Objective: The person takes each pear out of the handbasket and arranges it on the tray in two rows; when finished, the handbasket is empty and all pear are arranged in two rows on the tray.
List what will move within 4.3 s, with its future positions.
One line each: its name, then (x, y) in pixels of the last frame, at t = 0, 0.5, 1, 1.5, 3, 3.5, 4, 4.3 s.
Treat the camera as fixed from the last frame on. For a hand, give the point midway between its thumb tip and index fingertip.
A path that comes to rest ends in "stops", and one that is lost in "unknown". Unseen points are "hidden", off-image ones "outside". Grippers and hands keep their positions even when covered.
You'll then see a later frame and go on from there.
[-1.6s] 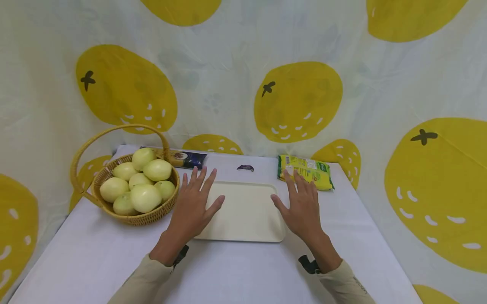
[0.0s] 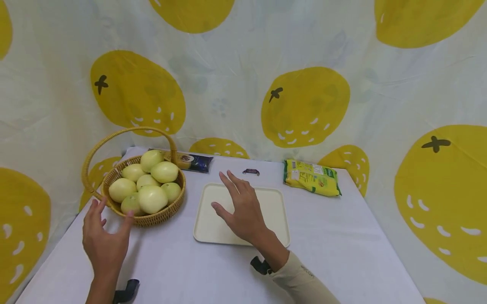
pale yellow pear: (152, 198) (152, 198) (152, 198) (152, 198) (156, 189) (183, 178) (203, 181) (209, 187)
right hand: (220, 189) (197, 193) (171, 198) (154, 199) (157, 188) (186, 176) (206, 179) (212, 185)

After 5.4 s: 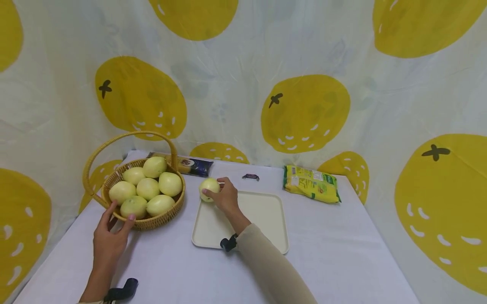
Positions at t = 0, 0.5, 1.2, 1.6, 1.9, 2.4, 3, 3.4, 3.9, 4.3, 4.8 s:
pale yellow pear: (170, 184) (170, 184) (170, 184) (170, 184) (172, 183) (171, 183) (170, 181) (176, 178) (200, 172) (224, 176) (235, 188)
right hand: (214, 186) (214, 185) (192, 176) (177, 178) (173, 179) (170, 180) (170, 179) (175, 176) (200, 169) (227, 172) (239, 183)

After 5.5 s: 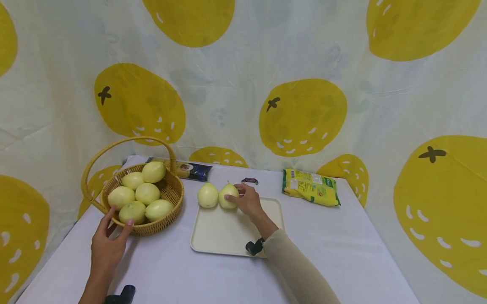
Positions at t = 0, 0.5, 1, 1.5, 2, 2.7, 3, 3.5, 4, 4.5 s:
right hand: (233, 192) (236, 190) (240, 194) (234, 193) (235, 192) (215, 181) (192, 187) (164, 198) (158, 204) (156, 208)

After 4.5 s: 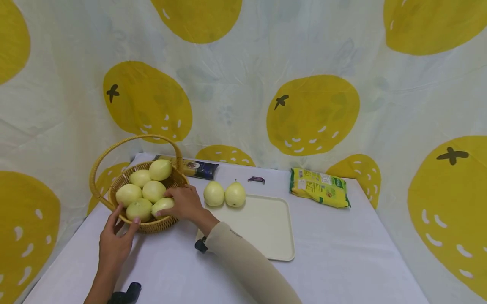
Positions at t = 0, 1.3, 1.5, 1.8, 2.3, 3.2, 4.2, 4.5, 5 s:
pale yellow pear: (164, 208) (186, 189) (198, 187) (212, 186) (234, 184) (258, 195) (256, 200) stops
right hand: (162, 206) (186, 187) (198, 186) (213, 185) (236, 182) (261, 193) stops

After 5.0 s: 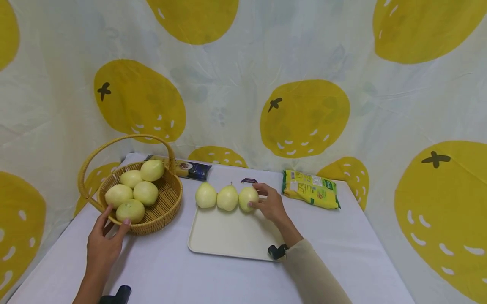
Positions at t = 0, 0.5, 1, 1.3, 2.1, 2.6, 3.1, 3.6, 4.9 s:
right hand: (255, 195) (257, 194) (246, 183) (229, 181) (177, 182) (151, 185) (147, 184) (147, 188) (145, 180)

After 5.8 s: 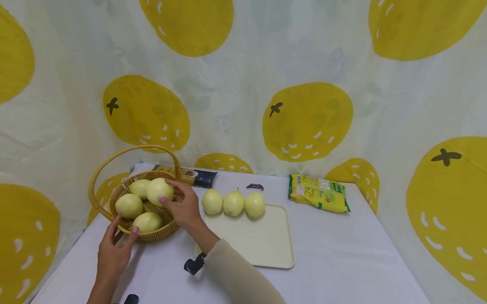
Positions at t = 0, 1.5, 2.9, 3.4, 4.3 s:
pale yellow pear: (160, 192) (246, 192) (275, 204) (276, 206) (271, 204)
right hand: (165, 190) (255, 192) (283, 202) (282, 205) (261, 188)

